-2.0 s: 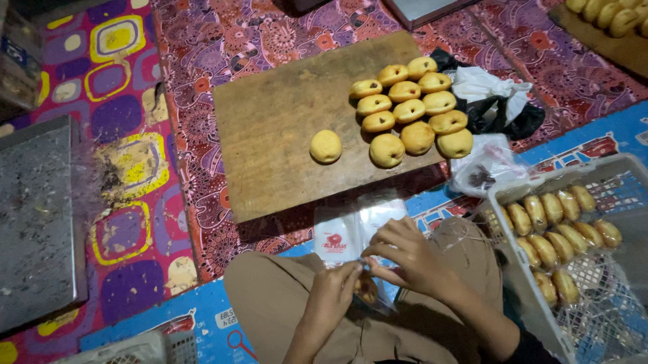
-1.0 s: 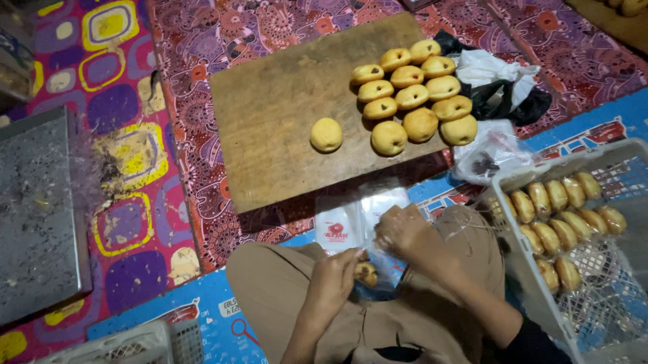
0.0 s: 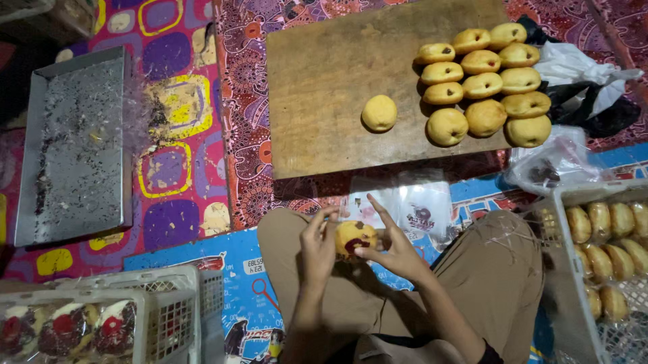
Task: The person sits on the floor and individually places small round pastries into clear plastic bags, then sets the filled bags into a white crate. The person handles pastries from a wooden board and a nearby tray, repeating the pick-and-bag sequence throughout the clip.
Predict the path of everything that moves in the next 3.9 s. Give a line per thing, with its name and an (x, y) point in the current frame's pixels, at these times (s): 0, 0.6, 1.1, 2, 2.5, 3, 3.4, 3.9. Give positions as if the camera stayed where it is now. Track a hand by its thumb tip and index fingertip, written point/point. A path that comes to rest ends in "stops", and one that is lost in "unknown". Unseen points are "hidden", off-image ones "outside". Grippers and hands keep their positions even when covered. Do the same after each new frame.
round golden pastry: (355, 240) (357, 268) (308, 210) (323, 201) (321, 195) stops
round yellow pastry: (447, 127) (447, 127) (447, 127) (447, 127) (447, 127) (450, 128) (415, 183) (399, 219)
clear printed plastic bag: (355, 237) (357, 262) (311, 212) (323, 201) (321, 195) stops
clear printed plastic bag: hidden hidden hidden (416, 214) (472, 205) (345, 181) (355, 179) (391, 215)
left hand: (333, 214)/(341, 210) (334, 235)/(335, 236) (289, 226)/(286, 229) (351, 214)/(336, 200) (476, 241)/(491, 227) (327, 166)/(339, 166) (325, 172)/(346, 164) (372, 193)/(359, 176)
right hand: (358, 253)/(372, 197) (384, 220)/(386, 227) (340, 216)/(336, 219) (427, 204)/(424, 199) (457, 229)/(458, 210) (437, 149)/(470, 136) (407, 199)/(463, 164) (410, 228)/(404, 219)

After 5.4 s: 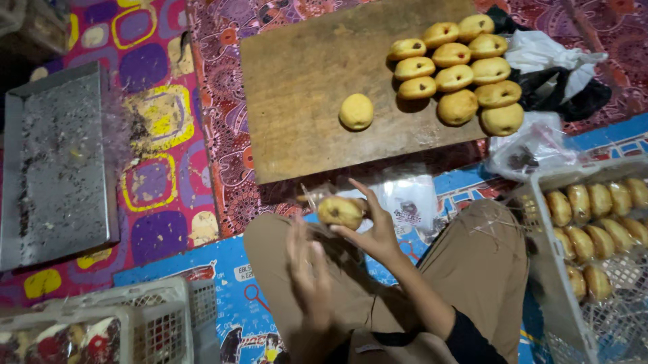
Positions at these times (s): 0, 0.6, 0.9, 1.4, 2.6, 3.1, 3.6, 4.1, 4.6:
round yellow pastry: (340, 212) (302, 231) (299, 250) (304, 197) hidden hidden (311, 197) stops
round filled pastry: (416, 88) (416, 88) (416, 88) (416, 88) (418, 91) (369, 176) (357, 175) (391, 255) (353, 232)
clear printed plastic bag: (333, 208) (301, 229) (303, 249) (304, 197) hidden hidden (311, 197) stops
clear printed plastic bag: hidden hidden hidden (401, 208) (314, 160) (343, 163) (352, 178) (396, 253) (354, 229)
left hand: (316, 240)/(302, 216) (276, 222)/(277, 222) (278, 248)/(274, 254) (289, 187)/(277, 188) (285, 153)/(299, 145) (306, 166)/(327, 142) (334, 168)/(351, 149) (386, 223)/(392, 225) (338, 216)/(345, 204)
right hand: (333, 232)/(348, 185) (333, 212)/(329, 216) (333, 248)/(332, 250) (410, 198)/(409, 197) (405, 100)/(434, 82) (374, 201)/(395, 176) (373, 196)/(378, 183) (388, 216)/(390, 203) (467, 176)/(463, 166)

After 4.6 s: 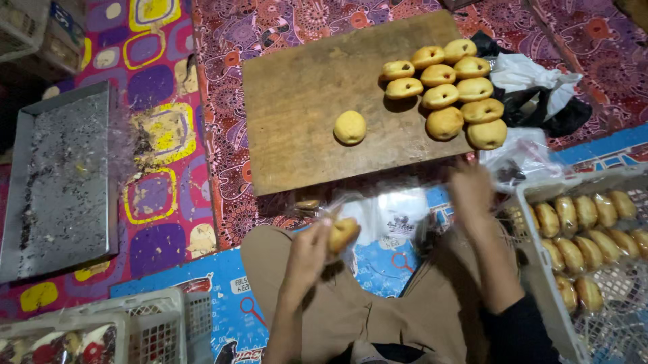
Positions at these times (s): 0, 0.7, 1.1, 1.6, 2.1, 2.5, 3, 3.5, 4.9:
round golden pastry: (307, 200) (307, 200) (307, 200) (307, 200) (398, 222) (497, 245) outside hidden hidden
round yellow pastry: (307, 206) (307, 206) (307, 206) (307, 206) (386, 223) (479, 243) outside hidden (600, 249)
round filled pastry: (342, 235) (310, 284) (285, 249) (298, 219) (302, 201) (345, 222) outside hidden (582, 255)
clear printed plastic bag: (307, 200) (307, 200) (307, 200) (307, 200) (398, 222) (497, 245) outside hidden hidden
clear printed plastic bag: (307, 206) (307, 206) (307, 206) (307, 206) (386, 223) (479, 243) outside hidden (600, 249)
clear printed plastic bag: (342, 232) (306, 279) (282, 244) (296, 220) (300, 199) (347, 220) outside hidden (582, 255)
clear printed plastic bag: (403, 215) (403, 215) (403, 215) (403, 215) (403, 215) (403, 215) (403, 215) (403, 215) (429, 176)
left hand: (326, 219)/(334, 208) (292, 257)/(300, 256) (255, 229)/(260, 234) (286, 223)/(280, 226) (297, 184)/(300, 198) (341, 212)/(332, 202) (501, 246)/(486, 202) (337, 225)/(326, 215) (435, 214)/(444, 190)
right hand: (452, 180)/(448, 171) (313, 246)/(306, 244) (302, 215)/(301, 227) (308, 223)/(327, 212) (304, 191)/(305, 196) (345, 215)/(347, 205) (604, 292)/outside (595, 255)/(612, 246) (412, 184)/(409, 155)

